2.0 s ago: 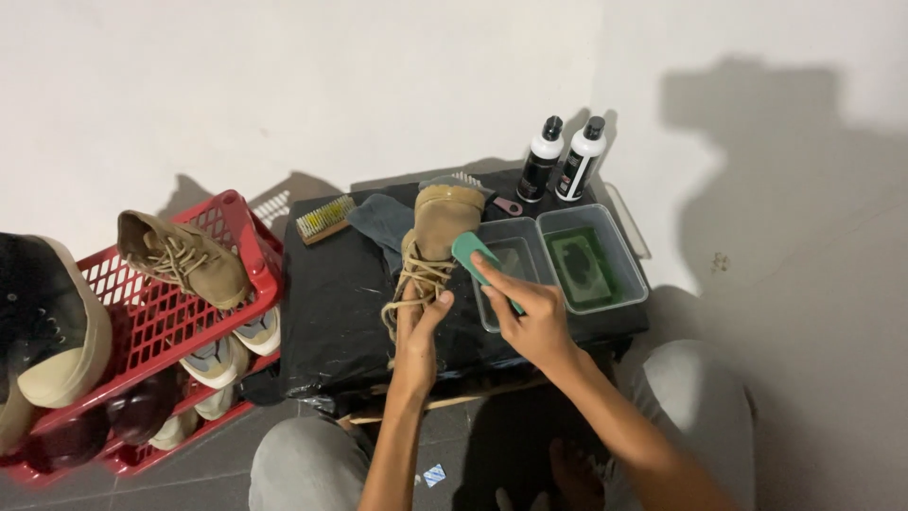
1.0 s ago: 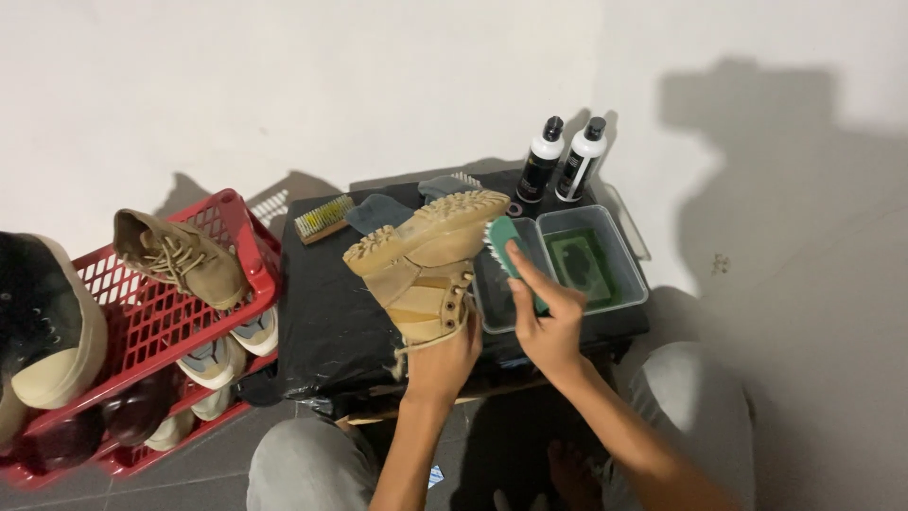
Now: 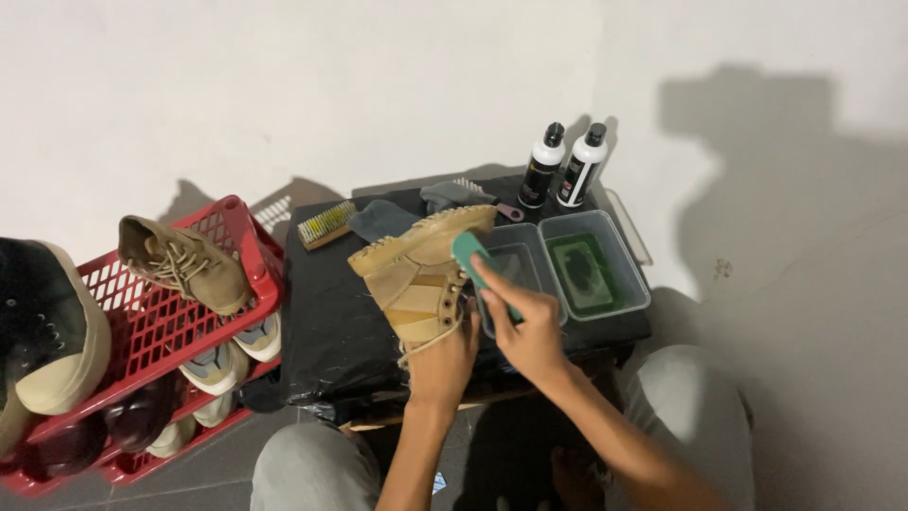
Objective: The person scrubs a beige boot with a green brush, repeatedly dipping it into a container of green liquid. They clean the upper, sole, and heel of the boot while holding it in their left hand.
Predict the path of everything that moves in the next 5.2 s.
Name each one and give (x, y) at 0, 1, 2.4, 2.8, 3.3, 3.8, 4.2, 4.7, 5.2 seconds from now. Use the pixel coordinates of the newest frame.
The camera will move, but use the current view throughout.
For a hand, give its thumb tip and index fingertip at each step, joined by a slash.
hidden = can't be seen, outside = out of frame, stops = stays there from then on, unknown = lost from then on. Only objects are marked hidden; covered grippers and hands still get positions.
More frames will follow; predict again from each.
beige lace-up boot: (421, 273) (425, 273) (429, 248) (426, 263) (378, 255) (393, 262) (420, 258) (423, 259) (433, 261)
green scrubbing brush: (482, 271) (487, 270) (544, 238) (526, 270) (527, 276) (532, 246) (481, 255) (462, 251) (478, 255)
left hand: (472, 300)/(458, 301) (473, 302)/(455, 298) (470, 276)/(428, 272) (414, 267)/(403, 269) (361, 281)/(381, 264) (357, 287)/(383, 267) (396, 295)/(419, 264) (386, 292)/(425, 262) (353, 292)/(417, 263)
right hand: (491, 287)/(475, 256) (494, 288)/(476, 254) (550, 254)/(537, 220) (536, 277)/(517, 267) (532, 280)/(521, 272) (538, 263)/(521, 234) (488, 275)/(471, 242) (470, 269)/(449, 243) (495, 269)/(468, 247)

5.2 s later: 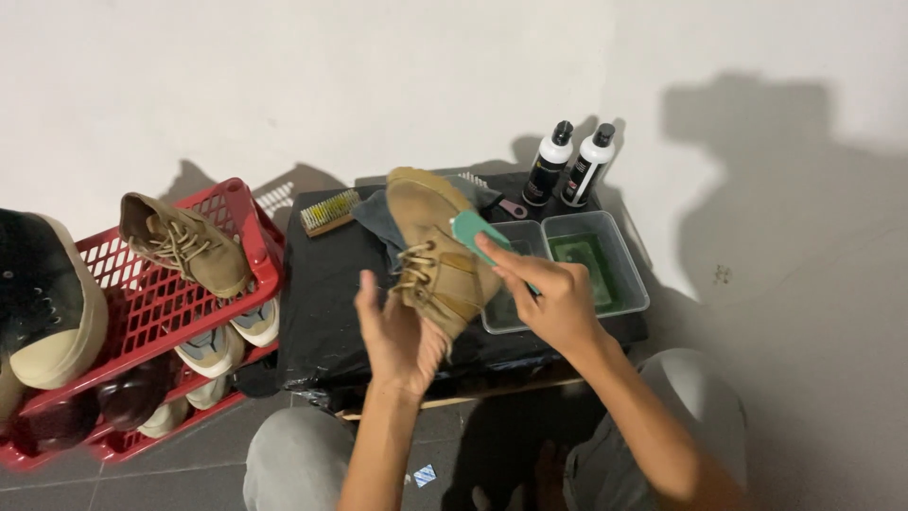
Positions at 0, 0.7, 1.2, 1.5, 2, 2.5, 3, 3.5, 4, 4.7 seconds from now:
beige lace-up boot: (440, 250) (408, 243) (419, 245) (428, 250) (421, 253) (417, 259) (416, 263) (425, 275) (429, 271) (435, 271)
green scrubbing brush: (488, 244) (501, 245) (479, 253) (486, 248) (482, 254) (479, 261) (521, 234) (476, 269) (483, 260) (489, 254)
left hand: (359, 276)/(422, 251) (344, 268)/(397, 248) (397, 273)/(426, 252) (420, 265)/(423, 249) (437, 272)/(419, 257) (436, 272)/(424, 258) (455, 287)/(437, 271) (473, 308)/(465, 304) (466, 304)/(461, 302) (415, 342)/(414, 343)
right hand: (503, 259)/(479, 236) (513, 264)/(492, 238) (484, 268)/(464, 240) (491, 263)/(472, 235) (487, 266)/(469, 239) (488, 272)/(464, 252) (531, 245)/(511, 223) (484, 276)/(457, 259) (490, 271)/(467, 249) (499, 272)/(478, 247)

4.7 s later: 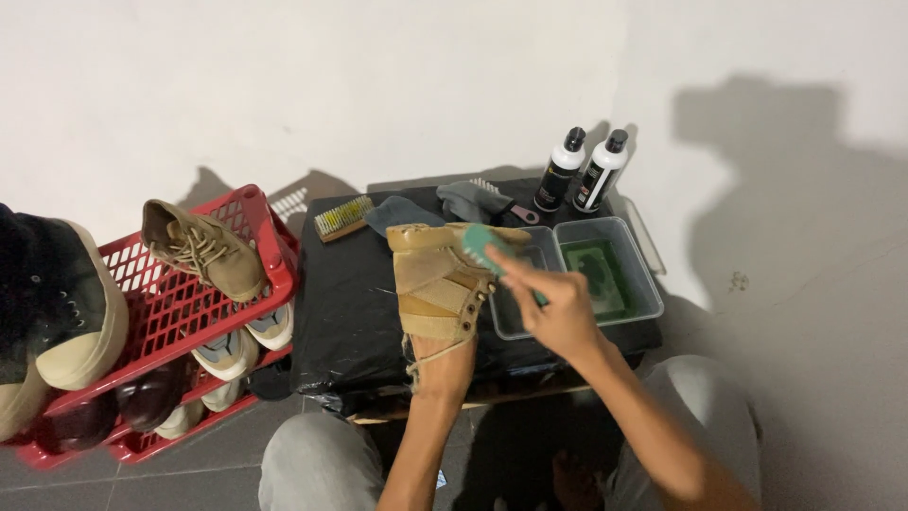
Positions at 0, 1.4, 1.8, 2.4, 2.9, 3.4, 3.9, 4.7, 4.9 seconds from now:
beige lace-up boot: (444, 275) (451, 278) (433, 274) (450, 278) (435, 258) (417, 269) (430, 262) (442, 260) (422, 261)
green scrubbing brush: (499, 260) (485, 276) (487, 271) (457, 293) (539, 239) (484, 283) (500, 269) (508, 264) (497, 275)
left hand: (424, 346)/(423, 348) (419, 348)/(420, 355) (461, 314)/(465, 325) (469, 319)/(473, 334) (424, 277)/(424, 269) (389, 278)/(407, 267) (426, 289)/(436, 258) (437, 294)/(441, 261) (421, 291)/(421, 264)
right hand: (509, 278)/(488, 253) (499, 287)/(470, 270) (501, 283)/(475, 266) (470, 309)/(445, 290) (543, 256)/(533, 227) (490, 291)/(463, 278) (505, 284)/(485, 260) (513, 277)/(496, 257) (506, 284)/(481, 269)

